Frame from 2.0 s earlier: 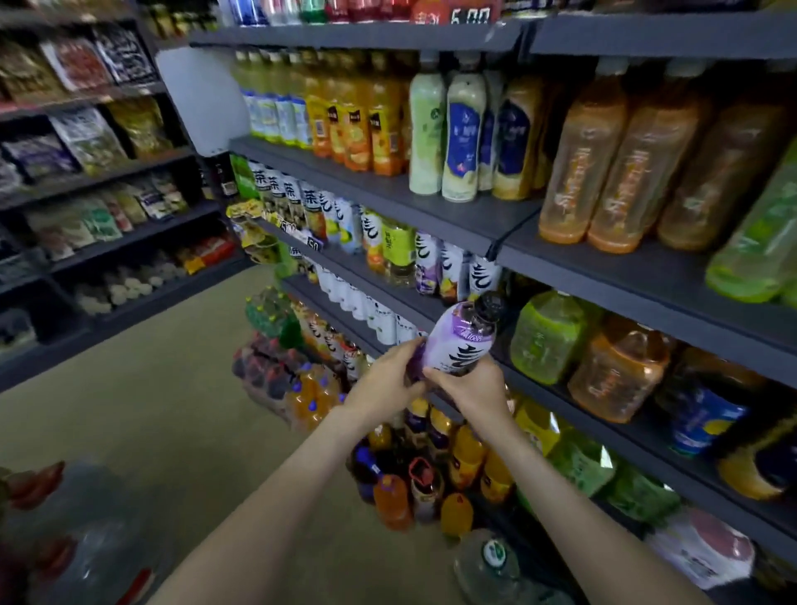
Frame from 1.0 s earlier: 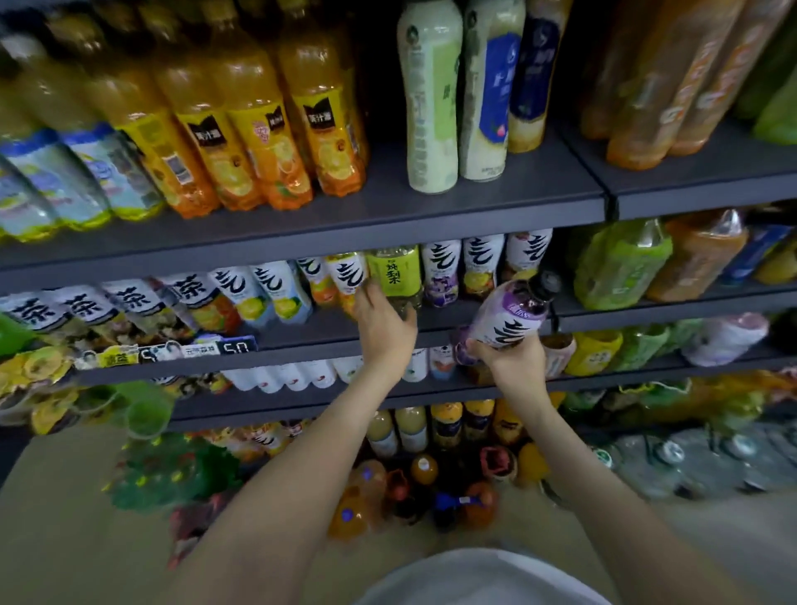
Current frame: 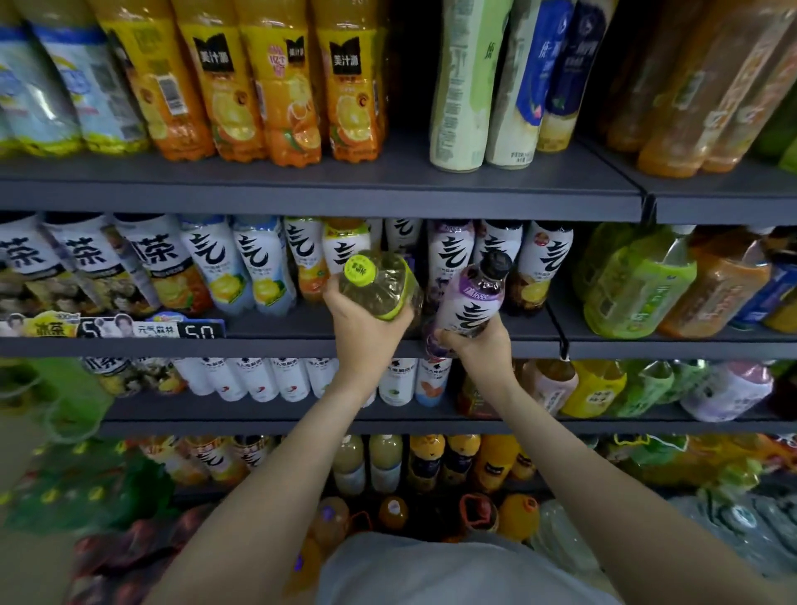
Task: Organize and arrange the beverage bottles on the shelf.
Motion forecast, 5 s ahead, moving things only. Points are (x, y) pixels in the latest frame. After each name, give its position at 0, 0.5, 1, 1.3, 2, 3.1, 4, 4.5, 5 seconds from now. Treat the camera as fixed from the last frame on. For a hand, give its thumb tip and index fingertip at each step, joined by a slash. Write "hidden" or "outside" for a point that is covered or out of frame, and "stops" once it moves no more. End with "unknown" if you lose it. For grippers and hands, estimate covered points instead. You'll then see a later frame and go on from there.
purple-label sparkling water bottle: (470, 303) (404, 269) (408, 278) stops
large pear drink bottle with lime-green label: (380, 287) (304, 330) (333, 375) (433, 396) outside outside outside outside outside
left hand: (411, 302)/(341, 272) (304, 309)/(243, 298) (328, 330)/(299, 331) (460, 336)/(420, 328) outside outside outside outside outside
right hand: (438, 336)/(463, 308) (390, 299)/(422, 276) (343, 350)/(352, 340) (427, 393)/(444, 376) outside outside outside outside outside

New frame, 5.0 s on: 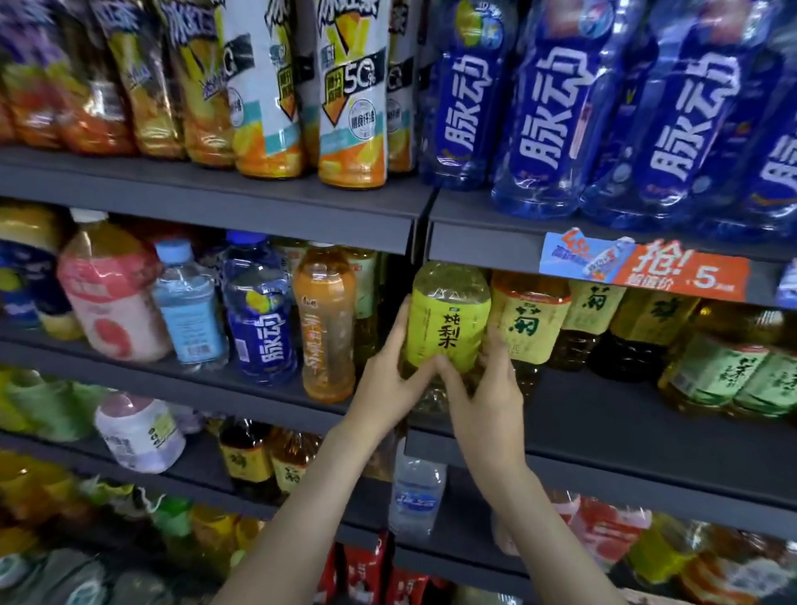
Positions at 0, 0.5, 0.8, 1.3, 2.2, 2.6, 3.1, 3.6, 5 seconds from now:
orange tea bottle with white cap: (326, 322) (326, 322) (326, 322) (322, 330) (175, 325) outside outside outside outside
left hand: (441, 357)/(406, 295) (453, 346)/(415, 299) (402, 402)/(376, 365) (279, 378)/(283, 339) (122, 425)/(156, 315) outside outside outside outside
right hand: (439, 358)/(486, 318) (494, 391)/(526, 355) (446, 439)/(462, 406) (295, 345)/(361, 311) (64, 387)/(180, 317) outside outside outside outside

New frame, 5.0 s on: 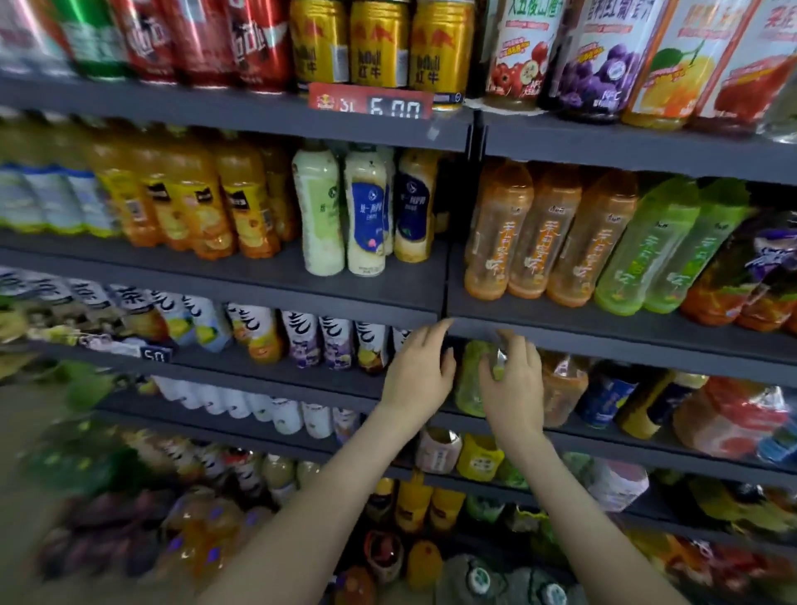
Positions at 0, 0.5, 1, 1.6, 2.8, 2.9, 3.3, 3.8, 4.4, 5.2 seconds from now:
yellow drink bottle with navy label: (660, 403) (660, 403) (660, 403) (660, 403) (681, 402) (702, 422) (697, 417) (455, 260) (421, 223) (414, 222)
left hand: (450, 345)/(449, 312) (259, 405)/(252, 375) (178, 412)/(185, 388) (463, 490)/(466, 458) (643, 454)/(633, 428) (658, 472)/(643, 440) (673, 454)/(640, 396) (440, 302)/(421, 259) (379, 257)/(351, 213) (486, 341)/(489, 315)
right hand: (484, 354)/(496, 335) (288, 407)/(295, 383) (222, 419)/(233, 400) (492, 487)/(505, 471) (660, 416)/(675, 407) (677, 442)/(692, 433) (670, 446)/(684, 413) (427, 296)/(447, 267) (401, 250)/(434, 219) (494, 331)/(515, 302)

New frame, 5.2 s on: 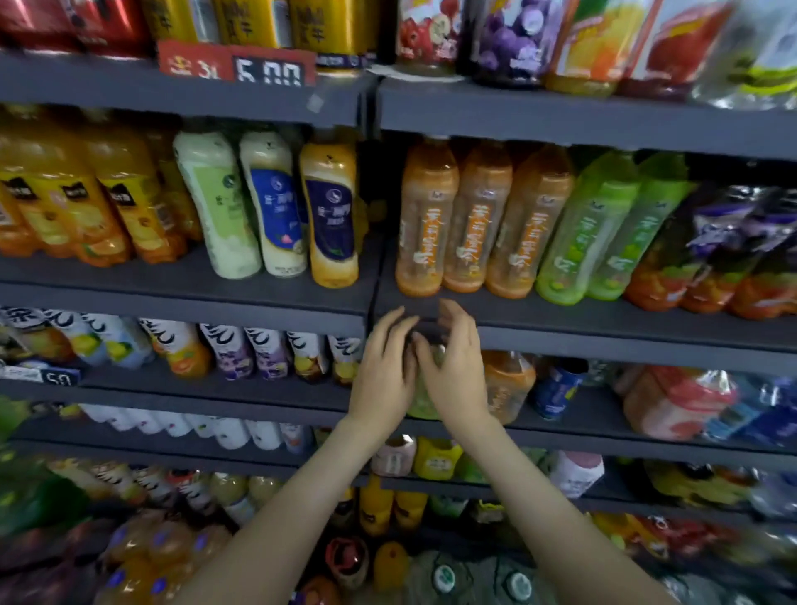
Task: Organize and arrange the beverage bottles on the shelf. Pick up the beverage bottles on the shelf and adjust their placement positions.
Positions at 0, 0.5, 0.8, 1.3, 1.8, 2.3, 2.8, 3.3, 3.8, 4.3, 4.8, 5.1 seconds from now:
blue can with yellow fruit picture: (559, 387) (559, 387) (558, 374) (523, 410) (25, 342) outside outside outside outside stops
left hand: (412, 344)/(415, 315) (566, 427)/(556, 396) (540, 432)/(532, 405) (525, 451)/(494, 400) (64, 399)/(33, 340) outside outside outside outside (210, 439)/(219, 420) (482, 472)/(486, 449) (641, 505)/(635, 490)
right hand: (419, 333)/(441, 299) (575, 422)/(589, 402) (536, 394)/(560, 378) (503, 440)/(520, 399) outside/(48, 325) outside outside outside outside (238, 446)/(263, 423) (542, 512)/(557, 501) (718, 569)/(731, 561)

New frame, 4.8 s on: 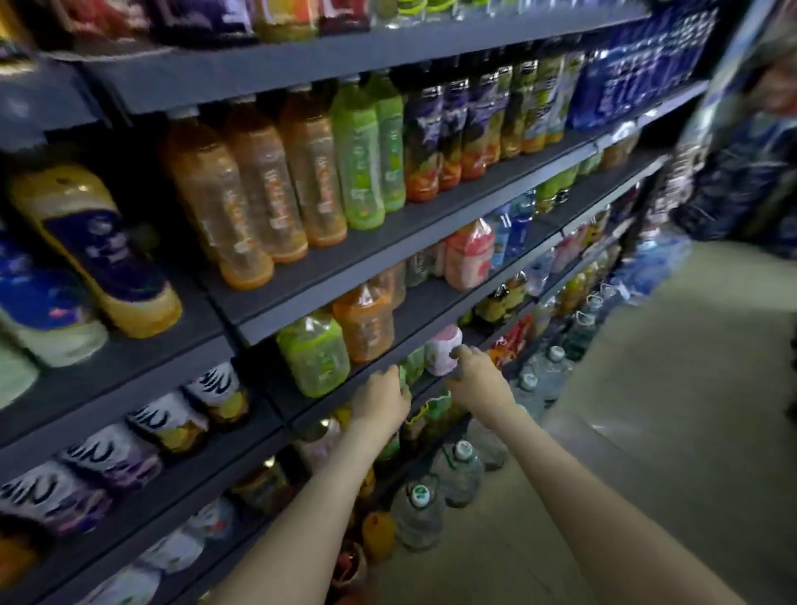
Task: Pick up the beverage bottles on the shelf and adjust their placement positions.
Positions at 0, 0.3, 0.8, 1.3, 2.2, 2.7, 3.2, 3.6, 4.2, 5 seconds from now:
clear water bottle with light-blue label: (499, 237) (499, 237) (499, 237) (493, 234) (507, 221) (121, 311) hidden outside (709, 20) outside
left hand: (404, 382)/(394, 367) (493, 325)/(485, 321) (515, 265)/(498, 256) (499, 279)/(491, 277) (523, 259)/(488, 234) (138, 416)/(6, 334) unknown
right hand: (453, 374)/(456, 360) (541, 328)/(542, 320) (543, 263)/(539, 251) (486, 255)/(489, 242) (522, 260)/(500, 226) (102, 436)/(71, 310) unknown

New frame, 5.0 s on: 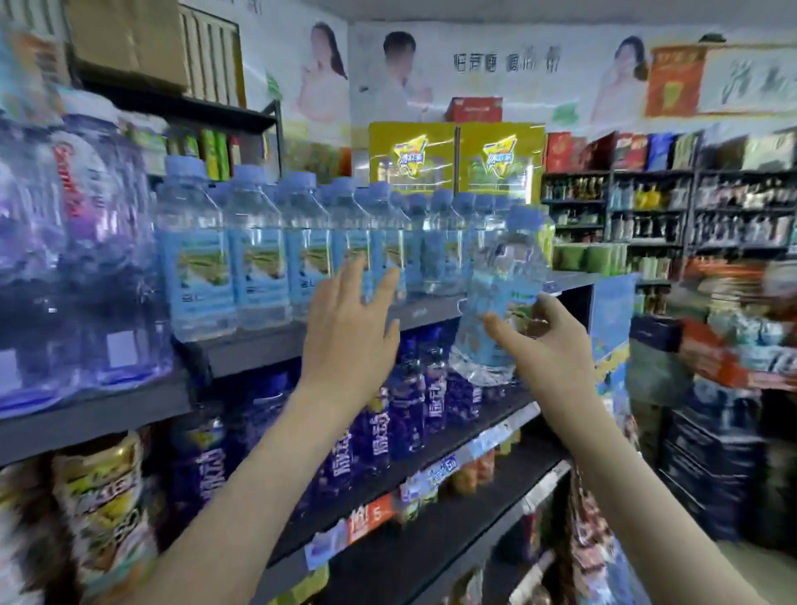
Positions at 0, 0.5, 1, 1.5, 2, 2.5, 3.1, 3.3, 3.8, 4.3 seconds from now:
clear water bottle with light-blue label: (501, 299) (441, 246) (418, 247) (388, 257) stops
dark-blue Mizone bottle: outside outside outside outside outside outside outside outside (209, 573) (214, 488)
left hand: (394, 310)/(389, 259) (406, 285)/(399, 222) (406, 280)/(403, 223) (367, 531)/(353, 495) outside outside outside outside outside (109, 600)/(90, 510)
right hand: (483, 308)/(507, 315) (430, 253)/(444, 238) (410, 291)/(433, 237) (381, 514)/(367, 483) outside outside outside outside outside/(214, 596) (184, 537)/(253, 469)

